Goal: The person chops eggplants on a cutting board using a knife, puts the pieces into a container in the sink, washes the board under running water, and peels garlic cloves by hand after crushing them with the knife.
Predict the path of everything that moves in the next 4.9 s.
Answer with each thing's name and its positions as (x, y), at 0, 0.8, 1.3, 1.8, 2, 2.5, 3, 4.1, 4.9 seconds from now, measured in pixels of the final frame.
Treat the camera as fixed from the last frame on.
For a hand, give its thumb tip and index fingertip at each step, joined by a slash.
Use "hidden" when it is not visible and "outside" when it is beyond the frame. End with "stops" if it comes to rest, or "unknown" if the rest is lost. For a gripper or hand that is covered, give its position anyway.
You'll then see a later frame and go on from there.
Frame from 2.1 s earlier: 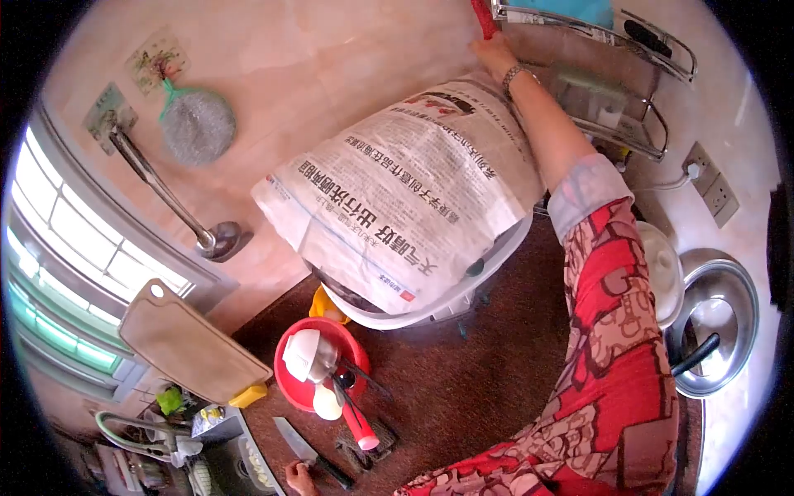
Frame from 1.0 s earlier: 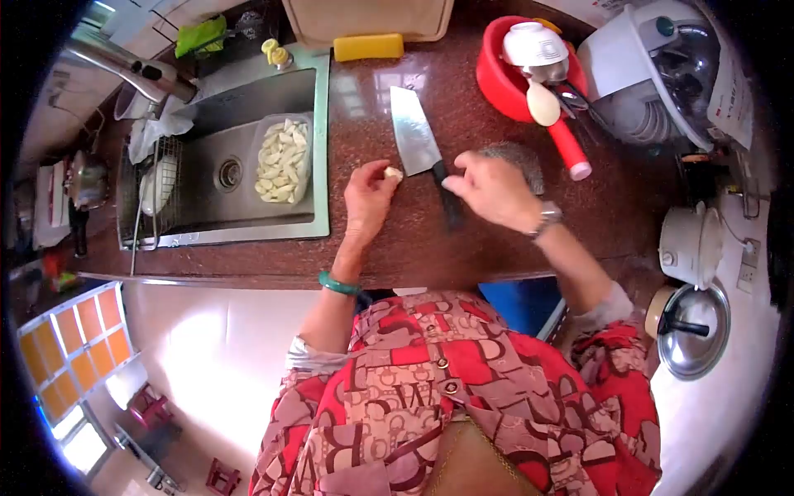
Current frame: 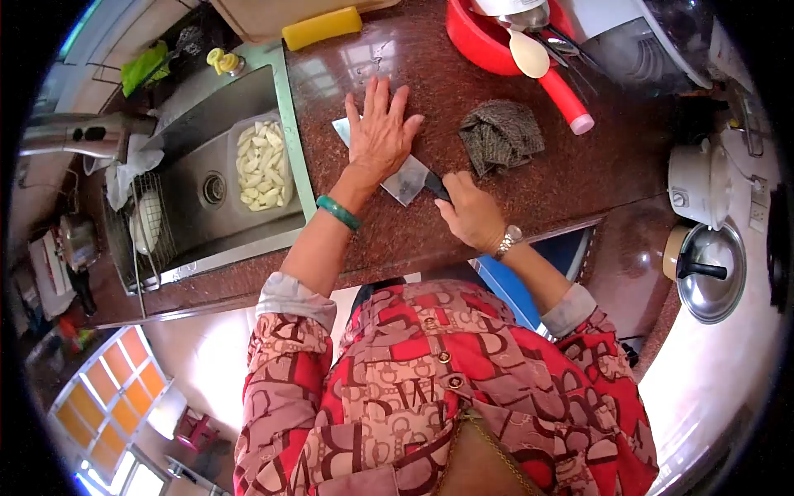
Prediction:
kitchen knife with black handle: (404, 175) (402, 170) (403, 172) (400, 168) (399, 167) (402, 163) (457, 120) (454, 132) (454, 132)
garlic clove: hidden hidden hidden hidden hidden hidden (388, 153) (397, 219) (377, 244)
left hand: (416, 114)/(405, 86) (408, 113)/(405, 83) (406, 117)/(406, 86) (407, 113)/(409, 82) (405, 113)/(407, 81) (385, 90)/(370, 62) (394, 165)/(387, 140) (395, 222)/(390, 204) (367, 238)/(372, 225)
right hand: (439, 205)/(449, 193) (431, 191)/(447, 179) (426, 194)/(440, 181) (424, 188)/(441, 179) (421, 187)/(442, 178) (424, 186)/(441, 180) (470, 151)/(490, 152) (403, 208)/(405, 205) (389, 242)/(401, 244)

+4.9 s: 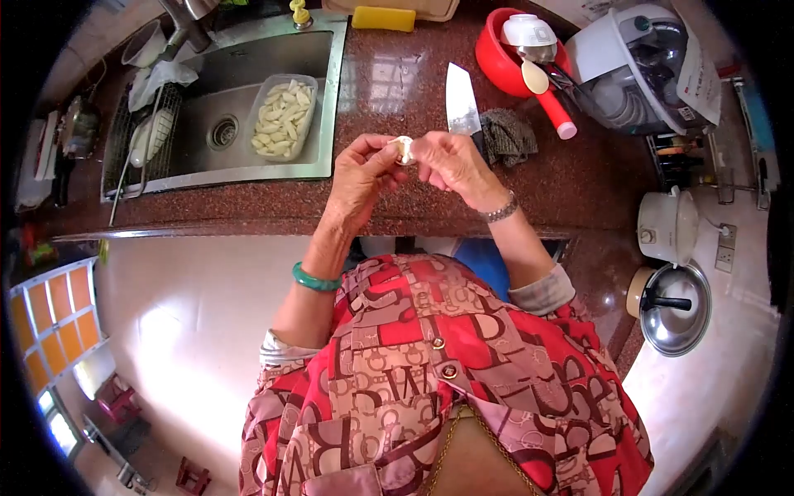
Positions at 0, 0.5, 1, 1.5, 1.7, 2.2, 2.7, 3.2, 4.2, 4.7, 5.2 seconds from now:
garlic clove: (403, 149) (402, 151) (410, 150) (407, 156) (407, 158) (409, 167) (398, 161) (386, 160) (391, 170) (394, 170) (399, 174)
papery garlic peels: hidden hidden hidden hidden hidden hidden hidden (409, 151) (434, 163) stops
left hand: (393, 147)/(396, 145) (389, 145)/(390, 148) (403, 147)/(401, 146) (392, 148)/(403, 145) (394, 151)/(403, 146) (401, 155)/(411, 155) (389, 151)/(399, 145) (369, 145)/(396, 148) (387, 168)/(398, 157) (397, 176)/(393, 165) (391, 181)/(393, 165)
right hand: (416, 145)/(417, 164) (413, 155)/(415, 167) (424, 150)/(431, 155) (429, 152)/(422, 162) (425, 158)/(419, 169) (422, 166)/(418, 177) (414, 158)/(407, 170) (425, 148)/(416, 155) (419, 163)/(420, 161) (411, 170)/(408, 172) (412, 170)/(413, 178)

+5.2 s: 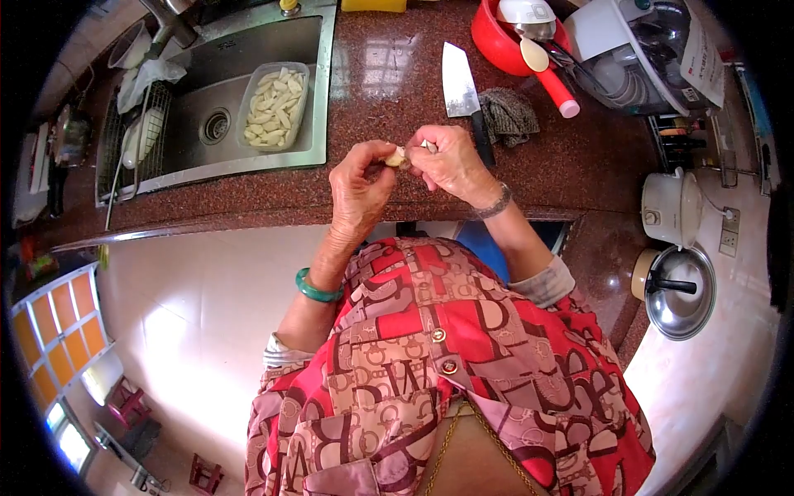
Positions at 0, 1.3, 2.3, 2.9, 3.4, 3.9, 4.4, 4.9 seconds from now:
kitchen knife with black handle: (464, 100) (464, 100) (464, 100) (464, 100) (464, 100) (456, 110) (440, 123) (445, 127)
garlic clove: (396, 157) (376, 143) (396, 135) (409, 116) (408, 119) (418, 117) (419, 119) (417, 124)
papery garlic peels: (428, 146) (401, 145) (443, 163) stops
left hand: (388, 165)/(389, 148) (365, 141)/(380, 132) (394, 134)/(393, 128) (413, 115)/(401, 109) (410, 121)/(398, 112) (419, 115)/(408, 113) (413, 118)/(407, 116) (410, 118)/(408, 116)
right hand: (410, 153)/(411, 161) (414, 140)/(411, 146) (449, 157)/(445, 142) (451, 160)/(450, 150) (477, 145)/(479, 135) (482, 143)/(494, 137) (471, 161)/(474, 142) (489, 169)/(486, 149)

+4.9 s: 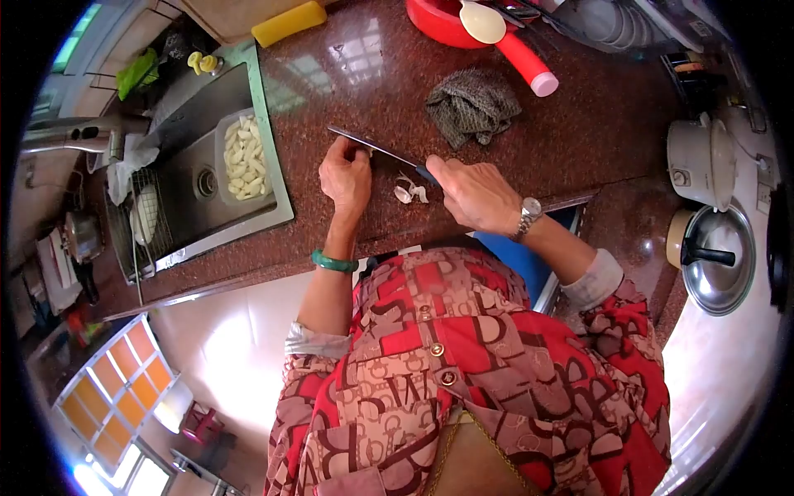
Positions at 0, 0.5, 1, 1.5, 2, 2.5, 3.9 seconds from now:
kitchen knife with black handle: (392, 154) (393, 152) (395, 146) (402, 150) (401, 151) (378, 144) (419, 109)
garlic clove: (368, 151) (367, 150) (370, 145) (371, 147) (371, 145) (373, 146) (349, 173)
left hand: (358, 148)/(357, 145) (361, 146)/(359, 144) (363, 145)/(357, 147) (362, 146)/(359, 147) (362, 147)/(358, 147) (364, 145)/(360, 144) (344, 182)/(346, 161)
right hand: (452, 191)/(442, 171) (453, 183)/(446, 165) (452, 178)/(443, 158) (463, 178)/(457, 159) (460, 178)/(452, 159) (438, 173)/(430, 155) (375, 138)/(377, 132)

